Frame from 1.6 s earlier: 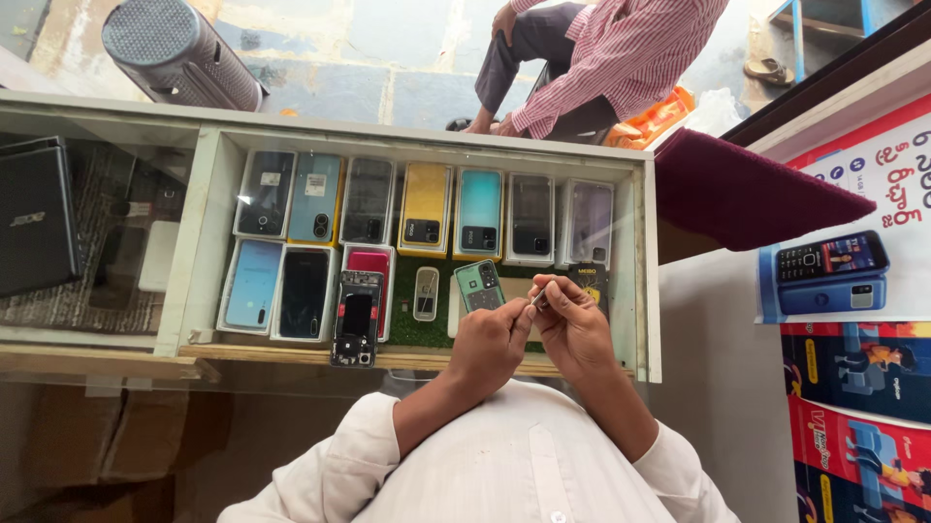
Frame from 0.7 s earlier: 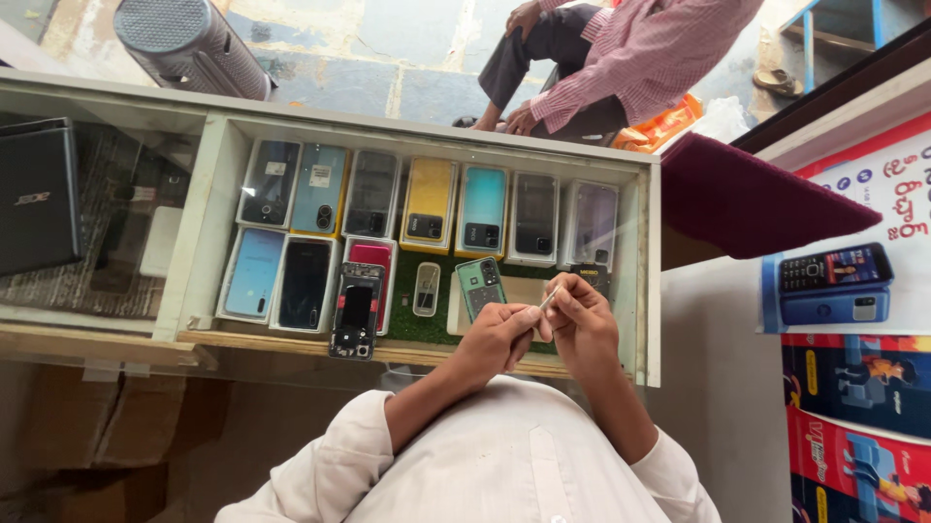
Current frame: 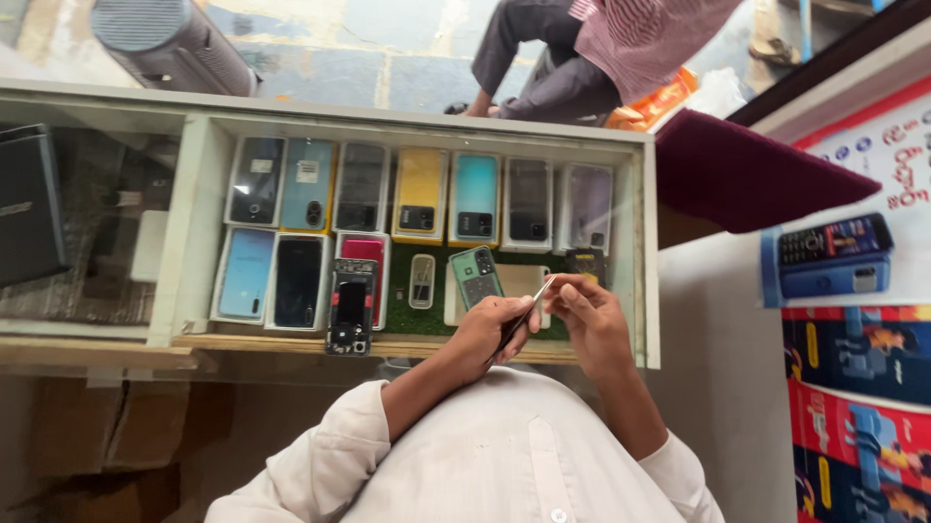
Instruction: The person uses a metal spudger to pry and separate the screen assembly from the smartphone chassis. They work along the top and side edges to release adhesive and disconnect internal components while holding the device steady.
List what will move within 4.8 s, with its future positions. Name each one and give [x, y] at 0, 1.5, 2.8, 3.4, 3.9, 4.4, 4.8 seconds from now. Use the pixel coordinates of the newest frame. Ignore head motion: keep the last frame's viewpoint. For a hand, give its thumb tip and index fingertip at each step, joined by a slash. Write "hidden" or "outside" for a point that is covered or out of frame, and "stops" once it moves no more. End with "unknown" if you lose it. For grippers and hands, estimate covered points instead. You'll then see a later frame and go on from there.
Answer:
opened black smartphone chassis: [351, 308] [363, 292] [447, 328] [476, 335] [490, 345] [510, 353] [506, 340]
thin metal spudger: [525, 312] [572, 349] [523, 304] [508, 286] [521, 295] [527, 297] [518, 284]
left hand: [524, 297]/[530, 330] [387, 293]/[330, 262] [444, 282]/[483, 243] [436, 275]/[505, 260] [445, 274]/[513, 265] [465, 281]/[528, 276] [459, 277]/[521, 267]
right hand: [567, 291]/[554, 282] [571, 292]/[561, 303] [524, 308]/[524, 286] [514, 292]/[507, 278] [521, 298]/[518, 282] [537, 308]/[528, 291] [537, 306]/[525, 281]

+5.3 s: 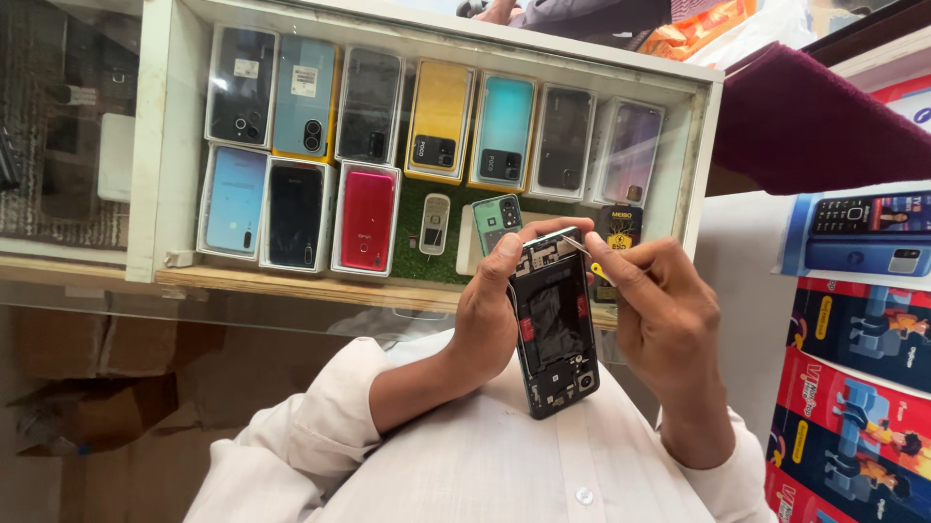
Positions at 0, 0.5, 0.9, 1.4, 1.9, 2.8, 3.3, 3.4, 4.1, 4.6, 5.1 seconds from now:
opened black smartphone chassis: [554, 321] [551, 310] [547, 297] [544, 299] [544, 298] [552, 294] stops
thin metal spudger: [585, 250] [584, 246] [607, 259] [613, 252] [603, 240] [601, 238] [604, 242] [601, 239] [599, 244] [596, 239] [609, 248]
left hand: [506, 236]/[579, 227] [505, 224]/[579, 217] [511, 203]/[586, 209] [523, 199]/[586, 217] [522, 208]/[562, 211] [533, 207]/[579, 213] [581, 223]/[590, 213] [579, 222]/[590, 213] [570, 219]/[577, 215] [542, 199]/[579, 212] [571, 211]/[582, 209]
right hand: [616, 266]/[593, 237] [601, 259]/[585, 235] [591, 260]/[598, 237] [595, 260]/[607, 234] [599, 245]/[613, 231] [604, 248]/[609, 234] [612, 237]/[607, 252] [600, 247]/[609, 241] [609, 242]/[592, 242] [612, 243]/[615, 246] [602, 250]/[616, 245]

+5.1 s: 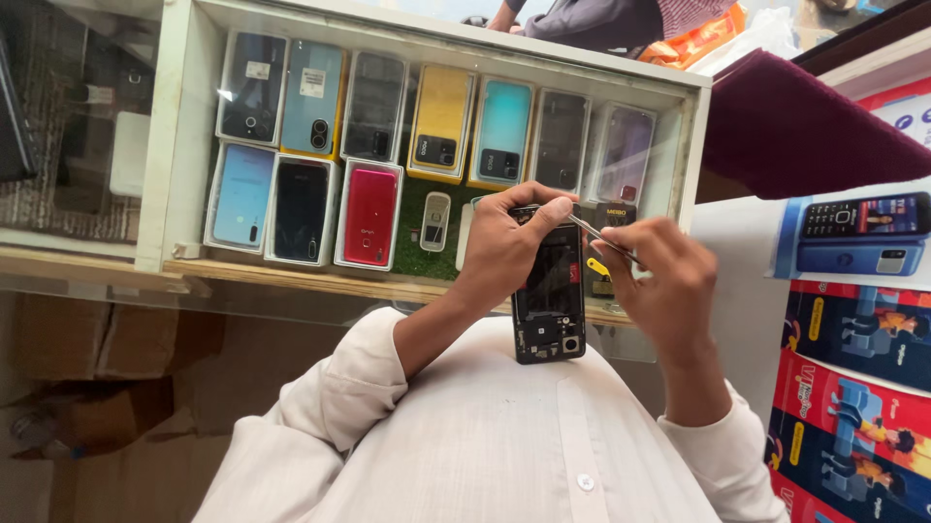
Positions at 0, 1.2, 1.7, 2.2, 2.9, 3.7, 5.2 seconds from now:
thin metal spudger: [604, 240] [594, 236] [593, 229] [594, 226] [598, 235] [584, 223] [589, 228]
left hand: [568, 203]/[578, 202] [565, 208]/[585, 210] [546, 192]/[585, 204] [558, 195]/[585, 208] [550, 199]/[581, 207] [543, 196]/[580, 208] [557, 207]/[582, 211]
right hand: [598, 242]/[611, 237] [605, 233]/[597, 241] [602, 224]/[609, 226] [603, 223]/[610, 225] [584, 246]/[602, 231] [590, 228]/[595, 222] [585, 239]/[603, 228]

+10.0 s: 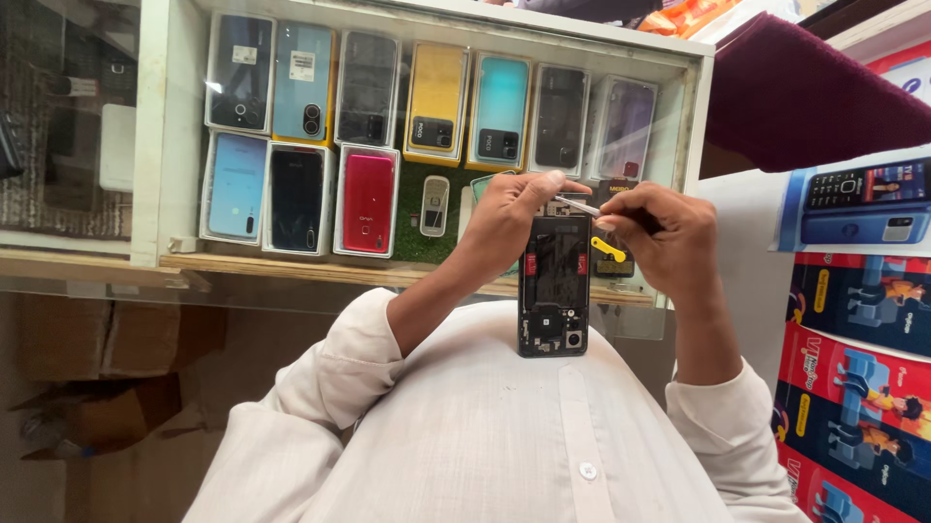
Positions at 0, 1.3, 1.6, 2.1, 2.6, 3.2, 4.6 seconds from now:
opened black smartphone chassis: [554, 276] [556, 289] [555, 285] [554, 276] [553, 287] [539, 311] [435, 315]
thin metal spudger: [588, 209] [671, 243] [652, 253] [643, 249] [649, 245] [627, 244] [521, 276]
left hand: [557, 175]/[586, 197] [557, 243]/[580, 203] [555, 238]/[578, 200] [560, 241]/[575, 187] [554, 243]/[572, 202] [540, 261]/[561, 228] [444, 274]/[446, 279]
right hand: [595, 216]/[608, 210] [675, 252]/[667, 236] [657, 252]/[645, 245] [641, 255]/[630, 250] [646, 244]/[635, 238] [627, 248]/[616, 233] [493, 270]/[494, 263]

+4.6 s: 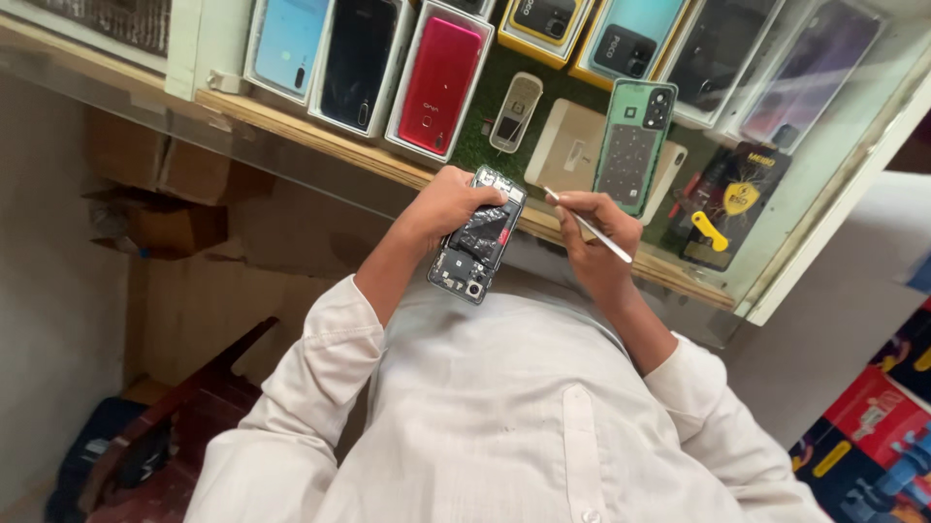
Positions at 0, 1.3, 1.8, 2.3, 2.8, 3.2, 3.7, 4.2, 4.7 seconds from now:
opened black smartphone chassis: [479, 237] [444, 222] [445, 213] [470, 226] [485, 217] [492, 213] stops
thin metal spudger: [589, 227] [518, 205] [510, 187] [528, 187] [551, 151] [557, 144] [548, 167] [541, 177] [538, 175]
left hand: [503, 195]/[502, 200] [474, 178]/[472, 187] [475, 168]/[475, 181] [501, 188]/[489, 204] [510, 178]/[503, 181] [519, 174]/[510, 182] [528, 169]/[500, 188] [516, 169]/[504, 180] [514, 164]/[503, 176]
right hand: [559, 209]/[563, 202] [497, 193]/[498, 180] [489, 174]/[492, 168] [501, 177]/[502, 171] [503, 149]/[506, 149] [511, 141]/[516, 143] [512, 158]/[519, 156] [507, 170]/[514, 171] [504, 169]/[512, 167]

